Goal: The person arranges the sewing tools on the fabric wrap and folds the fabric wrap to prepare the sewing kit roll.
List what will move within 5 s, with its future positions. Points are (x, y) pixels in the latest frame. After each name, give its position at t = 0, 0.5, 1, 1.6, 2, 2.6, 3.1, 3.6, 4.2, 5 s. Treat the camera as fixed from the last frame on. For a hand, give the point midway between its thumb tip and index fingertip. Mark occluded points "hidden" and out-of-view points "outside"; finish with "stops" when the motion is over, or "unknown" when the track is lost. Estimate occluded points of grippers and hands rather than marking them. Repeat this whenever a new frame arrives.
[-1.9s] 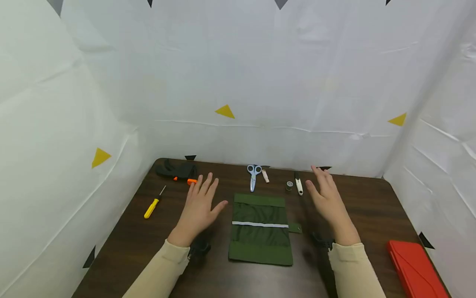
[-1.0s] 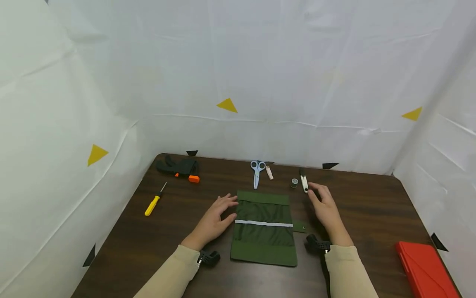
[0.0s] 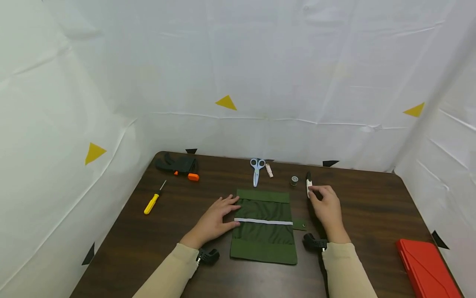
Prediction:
white thread snips with black blades: (309, 185) (311, 185) (310, 185) (320, 177) (302, 171) (265, 189) (253, 200) (254, 203) (251, 206) (245, 209)
right hand: (308, 188) (315, 189) (316, 190) (324, 182) (307, 175) (271, 187) (263, 192) (264, 191) (258, 195) (249, 201)

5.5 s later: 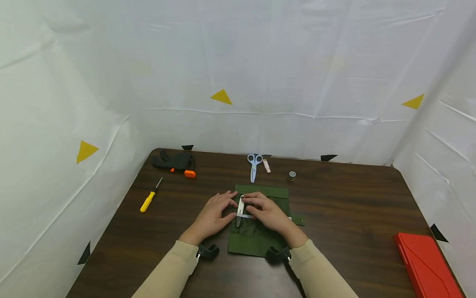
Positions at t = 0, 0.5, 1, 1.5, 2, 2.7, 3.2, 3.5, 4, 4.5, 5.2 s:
left hand: (239, 209) (240, 207) (240, 202) (239, 203) (242, 200) (251, 212) (251, 215) stops
right hand: (245, 201) (245, 202) (250, 198) (274, 184) (302, 171) (295, 170) (290, 173) (290, 174) (296, 170) (301, 172) (290, 177)

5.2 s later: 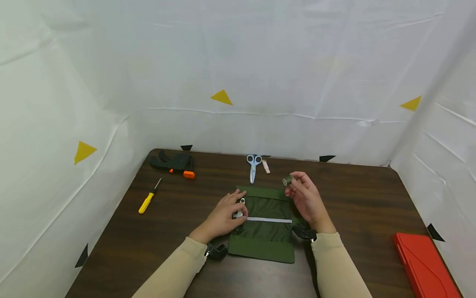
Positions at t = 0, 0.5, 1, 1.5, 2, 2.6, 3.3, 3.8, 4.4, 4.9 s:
green thread spool: (288, 180) (257, 195) (253, 204) (252, 209) (251, 211) (251, 213) stops
left hand: (248, 215) (247, 214) (247, 213) (248, 214) (247, 213) (247, 213) (247, 212) (246, 212) (247, 212) (247, 200)
right hand: (290, 177) (262, 193) (257, 199) (254, 203) (253, 205) (252, 209) (251, 210) (251, 209) (250, 215) (252, 205)

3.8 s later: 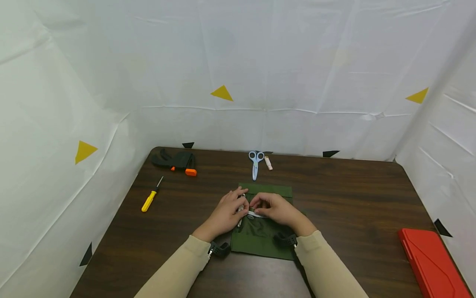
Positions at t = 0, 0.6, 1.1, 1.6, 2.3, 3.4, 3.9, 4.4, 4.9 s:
small pale pink needle case: (268, 163) (268, 163) (268, 163) (268, 163) (268, 163) (266, 172) (269, 173) (267, 195) (271, 201)
left hand: (249, 209) (249, 210) (249, 197) (254, 206) (254, 206) (255, 207) (256, 208) (258, 210) (258, 212)
right hand: (253, 206) (253, 213) (254, 202) (259, 195) (270, 170) (272, 174) (276, 171) (275, 188) (276, 194)

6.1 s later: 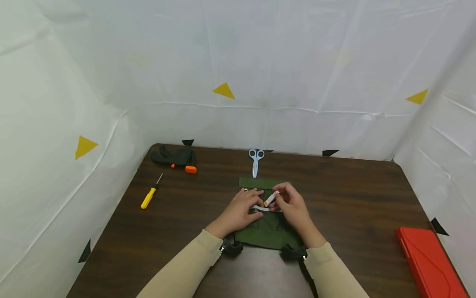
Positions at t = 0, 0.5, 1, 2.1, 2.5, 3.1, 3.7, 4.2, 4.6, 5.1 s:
small pale pink needle case: (271, 199) (271, 200) (270, 200) (268, 203) (266, 208) (265, 210) stops
left hand: (264, 209) (264, 209) (264, 209) (263, 207) (264, 206) (263, 206) (264, 207) (251, 202) stops
right hand: (274, 190) (273, 192) (269, 193) (267, 195) (265, 197) (265, 198) (265, 199) (266, 198) (268, 192) (263, 182)

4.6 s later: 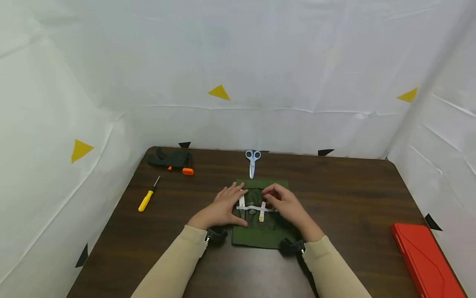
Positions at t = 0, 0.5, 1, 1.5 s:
right hand: (264, 192) (260, 182) (250, 179) (258, 174)

